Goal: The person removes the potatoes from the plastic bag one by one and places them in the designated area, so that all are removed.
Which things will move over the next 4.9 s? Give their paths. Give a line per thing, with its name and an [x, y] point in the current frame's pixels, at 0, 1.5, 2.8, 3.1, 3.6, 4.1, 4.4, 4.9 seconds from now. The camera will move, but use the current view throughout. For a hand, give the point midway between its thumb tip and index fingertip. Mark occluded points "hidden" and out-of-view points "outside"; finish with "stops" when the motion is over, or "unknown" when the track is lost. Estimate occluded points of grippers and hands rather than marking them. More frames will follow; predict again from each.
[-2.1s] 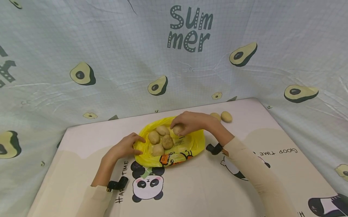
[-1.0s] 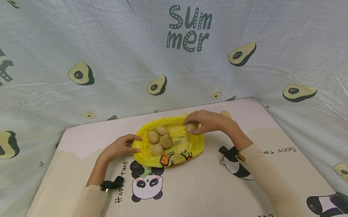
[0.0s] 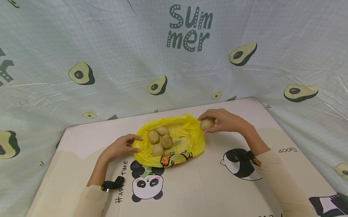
light brown oval potato: [207, 124] [226, 117] [242, 115] [244, 115] [247, 115] [247, 114] stops
right hand: [200, 127] [219, 118] [235, 117] [237, 116] [240, 116] [241, 115] [239, 114] [239, 113]

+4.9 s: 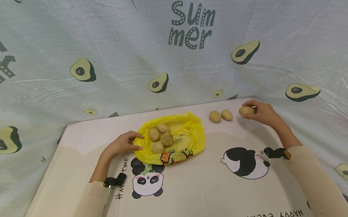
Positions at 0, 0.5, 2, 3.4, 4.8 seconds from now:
light brown oval potato: [246, 111] [245, 110] [239, 113] stops
right hand: [240, 111] [239, 110] [233, 110] [233, 112] [192, 125]

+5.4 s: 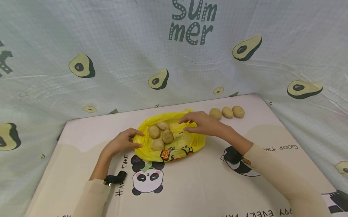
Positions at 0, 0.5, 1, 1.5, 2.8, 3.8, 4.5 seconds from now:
darker rough round potato: [167, 137] [167, 137] [167, 137] [167, 137] [168, 134] [176, 131] [181, 128]
right hand: [180, 127] [169, 129] [165, 131] [163, 137] [165, 136] [171, 134] [176, 132]

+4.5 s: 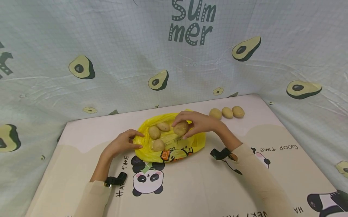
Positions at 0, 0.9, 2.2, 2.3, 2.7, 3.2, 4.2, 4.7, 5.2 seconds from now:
darker rough round potato: [181, 128] [192, 127] [211, 128] [212, 127] [220, 129] [223, 128] [224, 123] stops
right hand: [176, 133] [186, 131] [204, 131] [206, 131] [213, 132] [216, 131] [219, 124] stops

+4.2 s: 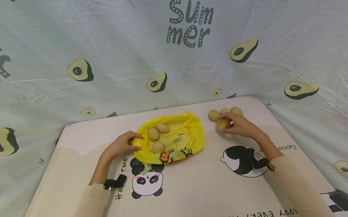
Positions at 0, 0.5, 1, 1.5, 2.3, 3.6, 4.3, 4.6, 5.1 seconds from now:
right hand: [218, 125] [217, 126] [216, 126] [214, 128] [215, 126] [192, 128] [174, 126] [168, 126] [162, 126]

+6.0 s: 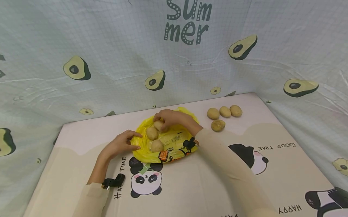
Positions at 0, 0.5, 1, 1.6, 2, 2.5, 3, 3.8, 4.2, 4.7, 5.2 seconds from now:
pale elongated potato: [159, 125] [159, 125] [160, 125] [160, 124] [164, 122] [168, 123] [175, 122] [184, 123] [188, 122] [192, 122] [198, 122]
right hand: [155, 126] [155, 127] [155, 128] [157, 126] [159, 126] [161, 126] [166, 125] [175, 126] [179, 125] [184, 124] [189, 125]

